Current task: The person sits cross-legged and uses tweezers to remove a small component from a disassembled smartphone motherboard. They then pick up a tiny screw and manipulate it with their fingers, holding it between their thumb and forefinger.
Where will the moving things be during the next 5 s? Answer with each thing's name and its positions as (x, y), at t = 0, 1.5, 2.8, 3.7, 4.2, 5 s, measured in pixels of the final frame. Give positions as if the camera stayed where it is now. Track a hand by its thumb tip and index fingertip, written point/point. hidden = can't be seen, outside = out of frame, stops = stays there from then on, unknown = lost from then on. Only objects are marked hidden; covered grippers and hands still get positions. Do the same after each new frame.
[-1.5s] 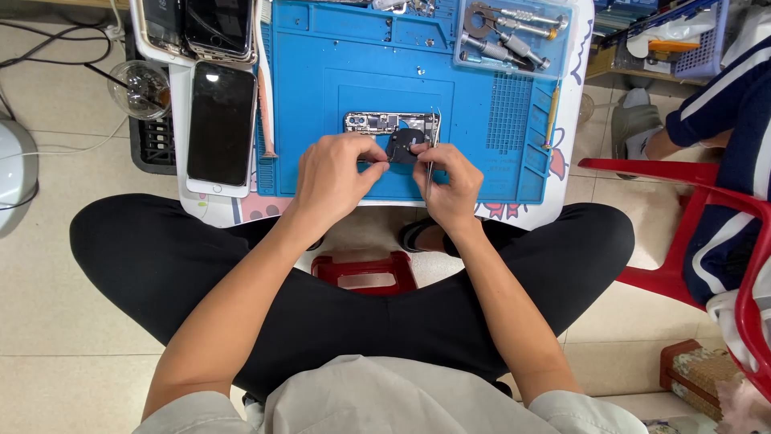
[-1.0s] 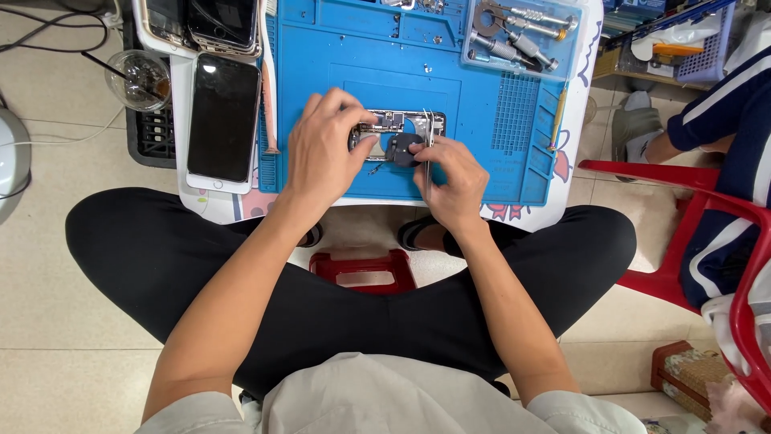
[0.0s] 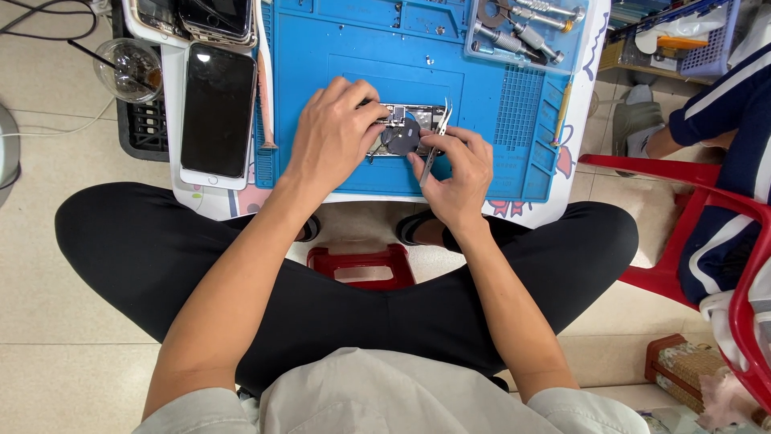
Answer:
curved metal tweezers: (435, 143) (428, 132) (426, 130) (424, 128) (428, 145) (416, 150)
left hand: (382, 125)/(383, 113) (387, 139)/(387, 112) (391, 108)/(390, 99) (389, 116)/(390, 99) stops
right hand: (412, 150)/(426, 141) (413, 136)/(417, 131) (413, 137)/(414, 128) (411, 136)/(411, 130) (410, 144)/(415, 149) (402, 157)/(404, 155)

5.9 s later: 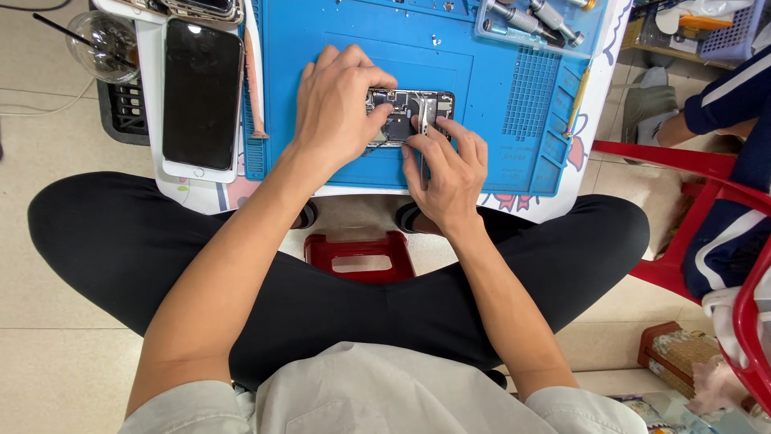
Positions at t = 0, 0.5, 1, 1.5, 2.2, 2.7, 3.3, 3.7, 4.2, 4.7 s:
curved metal tweezers: (424, 140) (424, 138) (425, 139) (425, 139) (482, 114) (465, 131) (478, 158) (436, 116) (417, 119) (400, 42)
left hand: (390, 107)/(391, 85) (390, 107)/(395, 89) (390, 106)/(394, 88) (389, 106)/(391, 86) (363, 160)/(367, 149) (363, 151)/(371, 146) (368, 137)/(376, 136) (359, 135)/(369, 129) (358, 137)/(370, 127) (369, 133)/(372, 126)
right hand: (411, 142)/(412, 143) (410, 141)/(412, 143) (413, 139)/(413, 141) (413, 140)/(413, 142) (474, 131)/(456, 126) (458, 135)/(467, 112) (468, 160)/(465, 143) (421, 116)/(416, 110) (407, 113)/(397, 110) (381, 33)/(377, 23)

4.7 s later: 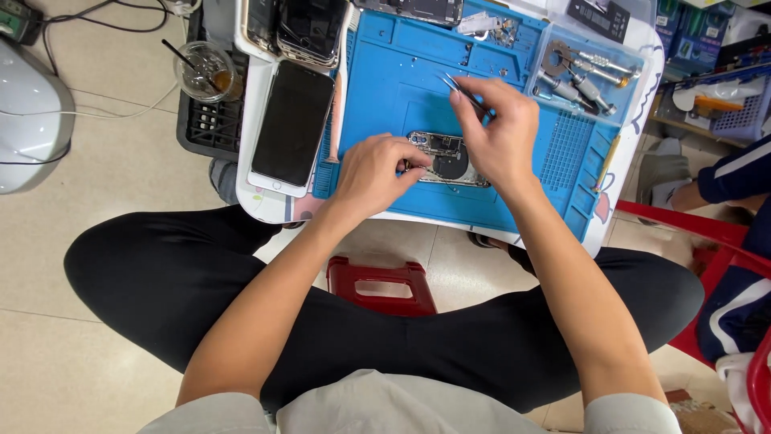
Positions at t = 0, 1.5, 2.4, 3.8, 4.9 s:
curved metal tweezers: (470, 99) (418, 44) (416, 46) (484, 186) (532, 177)
tiny metal component: hidden hidden (389, 36) (448, 173) (441, 173)
right hand: (456, 91)/(452, 82) (405, 36)/(404, 37) (404, 41)/(403, 33) (459, 179)/(449, 175) (531, 165)/(540, 162)

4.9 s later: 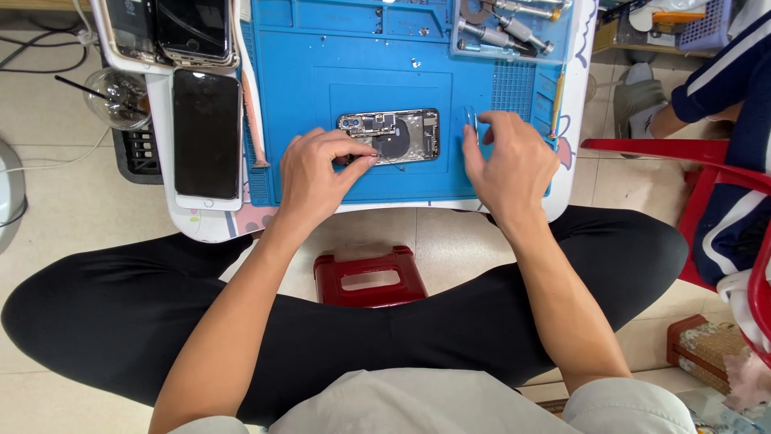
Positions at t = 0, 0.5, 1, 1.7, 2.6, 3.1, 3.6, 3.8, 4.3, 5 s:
left hand: (369, 157)/(374, 154) (366, 153)/(371, 154) (365, 161)/(373, 155) (367, 153)/(368, 132) (370, 152)/(375, 145) stops
right hand: (472, 126)/(481, 121) (381, 152)/(377, 154) (380, 160)/(378, 163) (382, 150)/(380, 155) (389, 150)/(381, 150) (385, 147)/(378, 150) (383, 147)/(377, 150) (384, 147)/(377, 150) (380, 148)/(382, 151) (379, 149)/(382, 154)

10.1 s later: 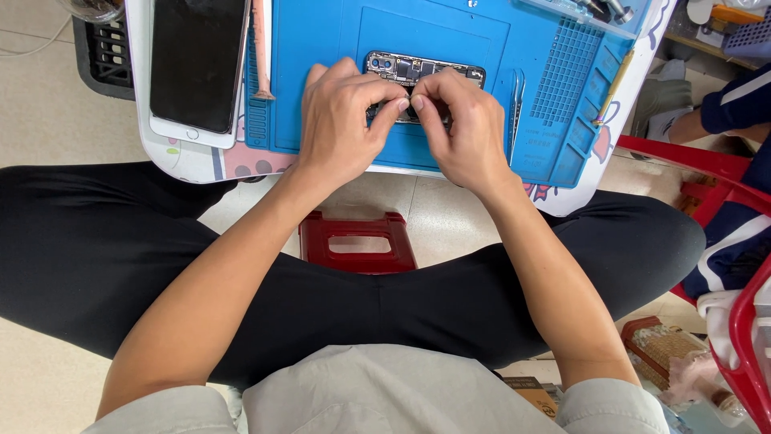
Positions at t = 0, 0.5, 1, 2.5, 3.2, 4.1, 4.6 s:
left hand: (405, 97)/(407, 104) (405, 99)/(407, 106) (406, 97)/(408, 106) (412, 100)/(415, 105) (393, 109)/(398, 102) (392, 76)/(401, 52) (392, 79)/(399, 48)
right hand: (422, 96)/(420, 106) (423, 95)/(421, 108) (422, 98)/(424, 109) (421, 104)/(420, 107) (448, 98)/(439, 92) (427, 73)/(428, 92) (424, 73)/(431, 87)

